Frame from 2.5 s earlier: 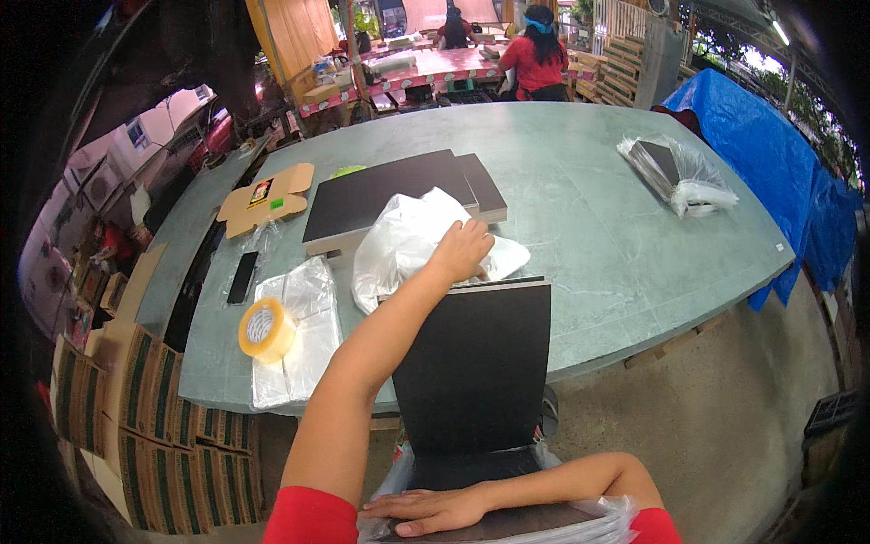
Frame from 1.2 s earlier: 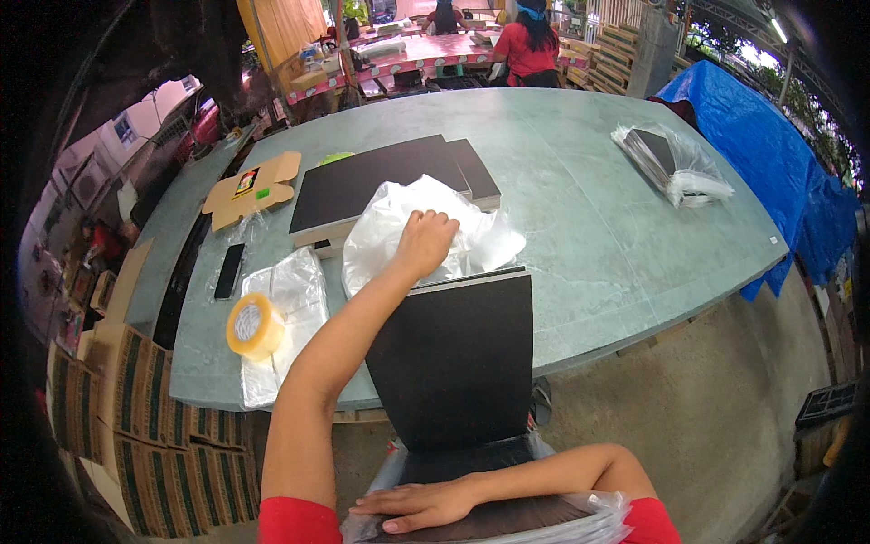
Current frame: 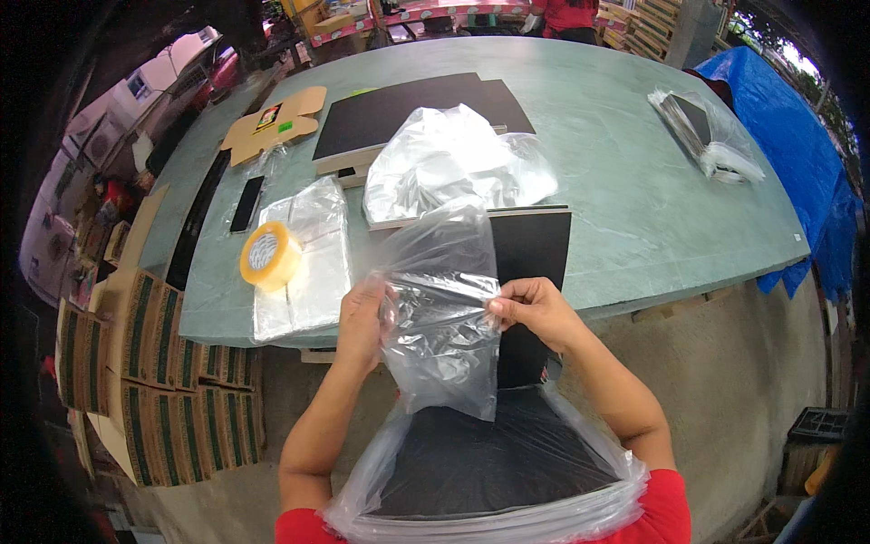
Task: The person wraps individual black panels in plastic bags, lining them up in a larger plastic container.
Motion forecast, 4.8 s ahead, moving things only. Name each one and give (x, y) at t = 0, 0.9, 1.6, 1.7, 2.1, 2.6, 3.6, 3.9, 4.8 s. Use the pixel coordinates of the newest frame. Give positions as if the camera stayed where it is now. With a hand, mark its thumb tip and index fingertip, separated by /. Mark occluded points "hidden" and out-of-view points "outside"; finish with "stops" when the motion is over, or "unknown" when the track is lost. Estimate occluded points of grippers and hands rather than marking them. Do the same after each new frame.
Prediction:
clear plastic bag: (438, 310) (421, 270) (511, 337) (523, 365) (452, 381) (474, 310) (471, 259) (467, 288) (474, 280)
black panel with white back: (517, 279) (517, 279) (517, 279) (517, 279) (517, 279) (517, 279) (469, 297) (462, 316) (466, 322)
left hand: (374, 278)/(390, 298) (318, 305)/(314, 288) (442, 364)/(458, 361) (422, 331)/(444, 331) (402, 332)/(419, 344) (402, 365)/(396, 356) (367, 266)/(373, 224) (344, 305)/(366, 260) (354, 307)/(375, 260)
right hand: (489, 306)/(486, 311) (501, 322)/(500, 332) (560, 304)/(524, 317) (574, 310)/(534, 307) (493, 360)/(476, 358) (569, 338)/(563, 311) (585, 250)/(569, 197) (603, 278)/(579, 240) (610, 272)/(587, 238)

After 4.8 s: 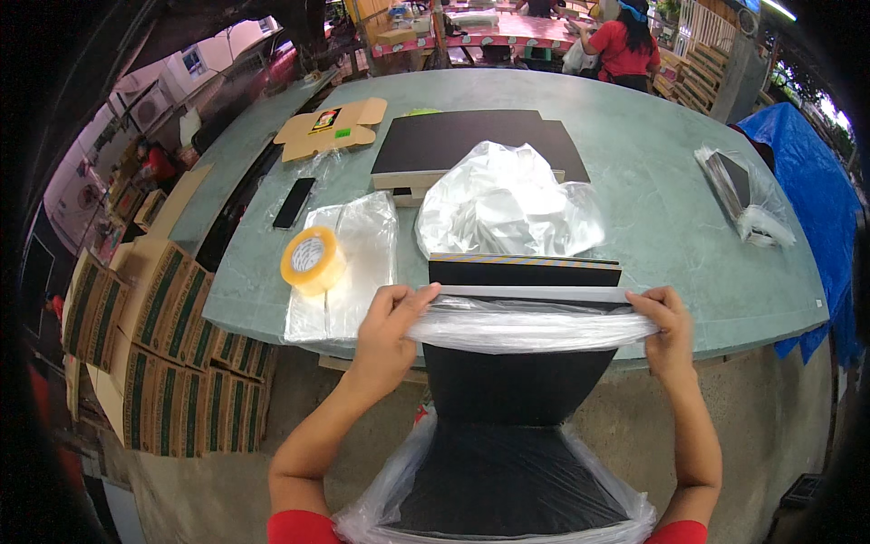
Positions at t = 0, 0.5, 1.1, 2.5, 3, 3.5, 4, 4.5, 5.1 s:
clear plastic bag: (530, 324) (510, 446) (498, 440) (503, 495) stops
clear plastic bag: hidden hidden hidden (445, 408) (467, 364) (467, 366) (482, 344) (489, 368) (511, 384)
black panel with white back: (519, 363) (517, 452) (499, 440) (503, 493) stops
left hand: (401, 329)/(432, 287) (431, 415)/(439, 411) (418, 423)/(434, 425) (461, 392)/(462, 387) (486, 297)/(455, 328) (479, 291)/(453, 319) (455, 331)/(436, 334) (506, 402)/(490, 394) (501, 393)/(499, 391)
right hand: (645, 328)/(630, 294) (569, 427)/(577, 427) (662, 364)/(601, 377) (531, 364)/(518, 336) (496, 378)/(500, 344) (495, 371)/(507, 340) (518, 364)/(518, 373) (515, 374)/(510, 378) (513, 372)/(507, 382)

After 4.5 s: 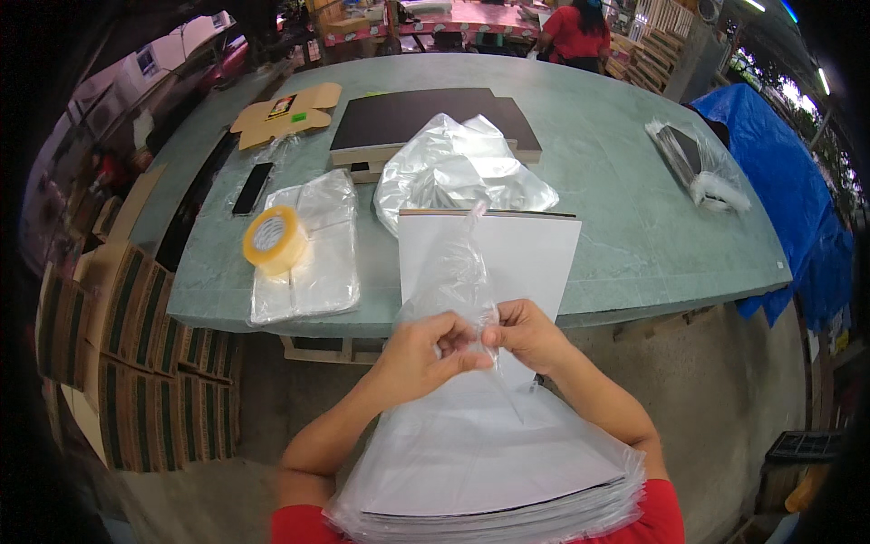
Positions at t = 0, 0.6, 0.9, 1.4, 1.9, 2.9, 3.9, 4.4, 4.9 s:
clear plastic bag: (462, 313) (485, 325) (435, 320) (444, 354) (477, 347) (495, 385) (484, 447) (494, 444) (494, 444)
black panel with white back: (489, 286) (489, 286) (489, 286) (489, 286) (489, 286) (486, 386) (481, 449) (494, 444) (494, 444)
left hand: (481, 353)/(463, 349) (474, 345)/(471, 345) (369, 300)/(360, 287) (412, 323)/(430, 309) (399, 394)/(385, 391) (371, 380)/(394, 356) (420, 391)/(431, 375) (490, 205)/(496, 185) (485, 151)/(482, 149)
right hand: (486, 326)/(481, 332) (484, 323)/(479, 335) (486, 345)/(482, 342) (482, 388)/(487, 404) (545, 389)/(552, 366) (579, 367)/(562, 356) (516, 403)/(492, 385) (584, 445)/(551, 408) (487, 473)/(442, 445)

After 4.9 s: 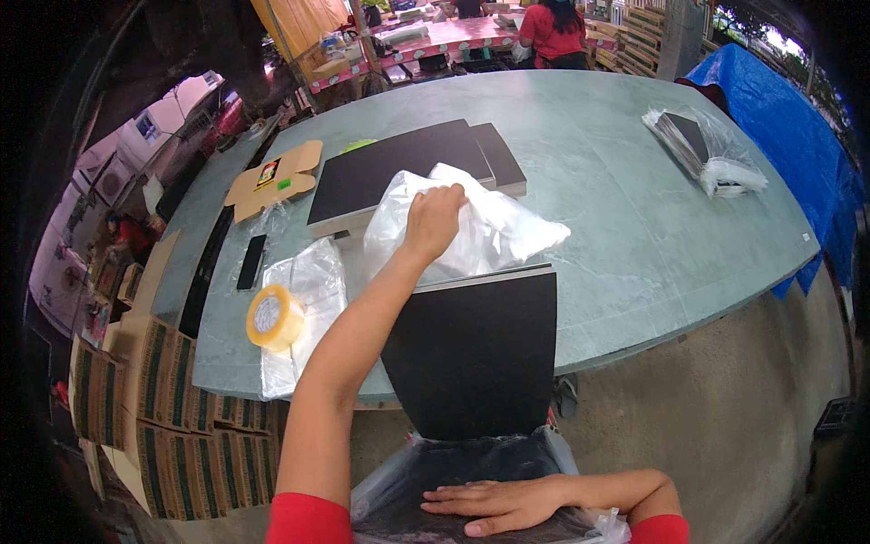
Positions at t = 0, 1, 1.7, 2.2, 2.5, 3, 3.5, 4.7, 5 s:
clear plastic bag: (455, 218) (442, 413) (445, 395) (485, 400) (435, 406) (427, 363) (462, 418) (474, 401) (451, 327)
clear plastic bag: hidden hidden hidden hidden hidden (373, 413) hidden (364, 432) (364, 432)
black panel with white back: (473, 354) (473, 354) (473, 354) (473, 354) (473, 354) (473, 354) (473, 354) (473, 354) (459, 372)
left hand: (459, 201)/(457, 200) (403, 396)/(415, 396) (383, 389)/(374, 375) (362, 412)/(368, 414) (358, 399)/(356, 396) (323, 364)/(319, 359) (435, 393)/(447, 407) (397, 464)/(389, 455) (357, 329)/(360, 289)
right hand: (465, 539)/(427, 510) (512, 353)/(503, 346) (490, 384)/(495, 388) (612, 345)/(593, 346) (489, 408)/(488, 413) (498, 404)/(492, 405) (490, 433)/(473, 429) (562, 341)/(554, 318) (574, 303)/(557, 258)

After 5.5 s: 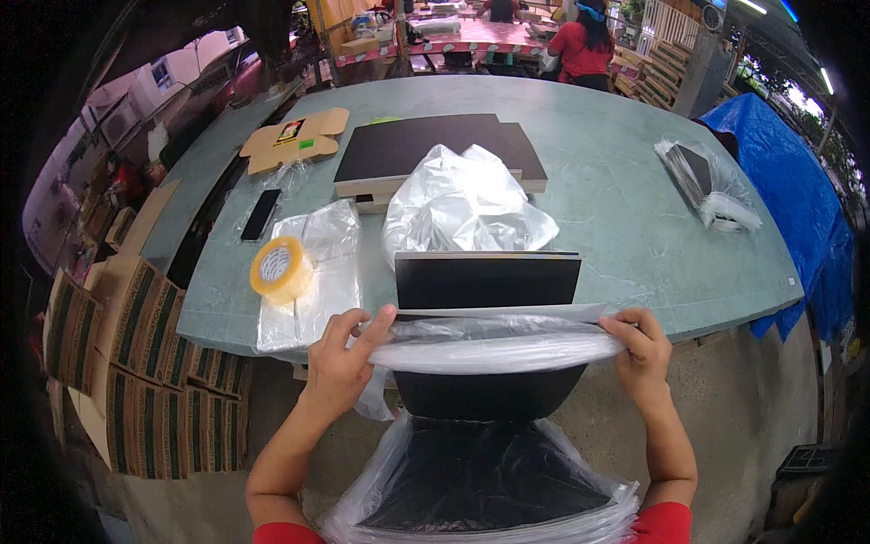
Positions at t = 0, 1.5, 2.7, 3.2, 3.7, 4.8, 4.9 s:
clear plastic bag: (492, 344) (488, 471) stops
clear plastic bag: (372, 397) (372, 397) (474, 366) (474, 381) (418, 346) (513, 341) (514, 328)
black panel with white back: (489, 377) (497, 467) stops
left hand: (364, 348)/(390, 313) (503, 372)/(512, 356) (436, 371)/(428, 366) (435, 378)/(423, 363) (330, 307)/(322, 298) (437, 404)/(419, 394) (452, 401)/(446, 389)
right hand: (621, 343)/(602, 318) (467, 402)/(463, 393) (505, 386)/(501, 369) (520, 373)/(522, 377) (519, 358)/(516, 370) (562, 348)/(564, 324) (557, 341)/(560, 319)

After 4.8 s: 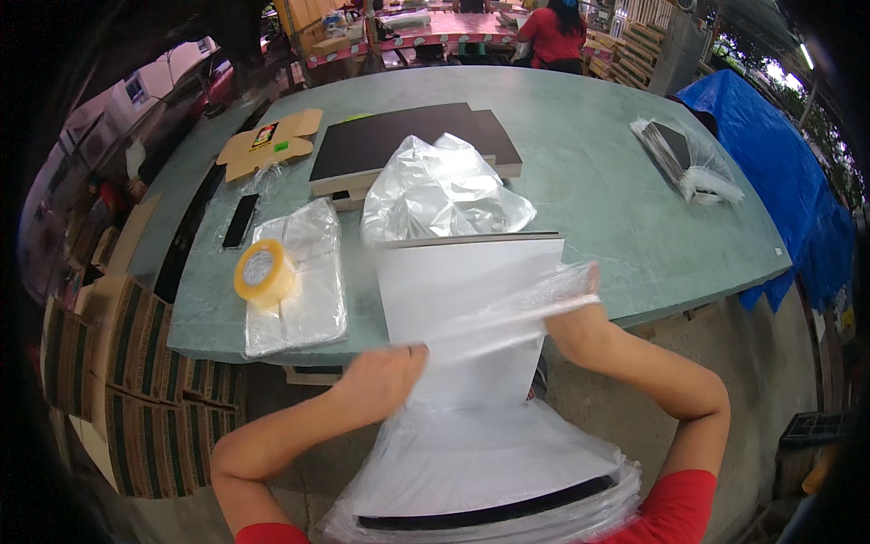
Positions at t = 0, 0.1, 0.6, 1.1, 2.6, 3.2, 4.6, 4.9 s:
roll of clear yellowish packing tape: (265, 273) (265, 273) (265, 273) (265, 273) (265, 273) (264, 270) (377, 386) (272, 274)
clear plastic bag: (496, 324) (496, 311) (537, 334) (540, 321) (489, 486) (492, 465) (485, 458) (485, 458)
black panel with white back: (468, 316) (468, 316) (468, 316) (468, 316) (489, 489) (491, 465) (485, 458) (485, 458)
left hand: (426, 393)/(407, 384) (440, 388)/(433, 376) (445, 450)/(453, 436) (417, 434)/(418, 432) (430, 437)/(432, 424) (253, 274)/(241, 285) (329, 405)/(336, 342) (252, 291)/(252, 300)
right hand: (548, 329)/(548, 305) (542, 322)/(543, 301) (572, 260)/(536, 240) (628, 231)/(640, 209) (524, 411)/(523, 410) (526, 413)/(531, 410) (500, 378)/(495, 328) (502, 425)/(503, 422)

